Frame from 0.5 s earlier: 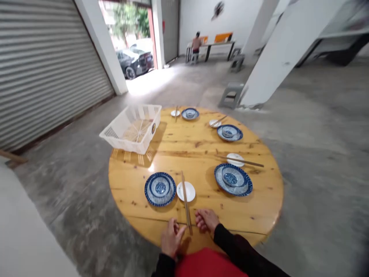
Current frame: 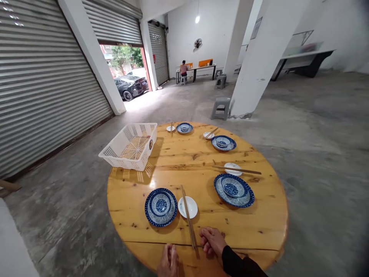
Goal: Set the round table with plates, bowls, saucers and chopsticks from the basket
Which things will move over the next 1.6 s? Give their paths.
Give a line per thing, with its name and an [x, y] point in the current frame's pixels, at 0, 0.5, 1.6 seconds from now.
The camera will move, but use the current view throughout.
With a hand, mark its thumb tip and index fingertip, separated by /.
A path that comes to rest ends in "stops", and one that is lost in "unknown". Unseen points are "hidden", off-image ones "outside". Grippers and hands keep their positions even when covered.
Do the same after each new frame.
left hand: [172, 248]/[176, 251] [172, 260]/[169, 254] [182, 256]/[173, 245]
right hand: [198, 230]/[200, 235] [216, 230]/[220, 235] [231, 240]/[233, 243]

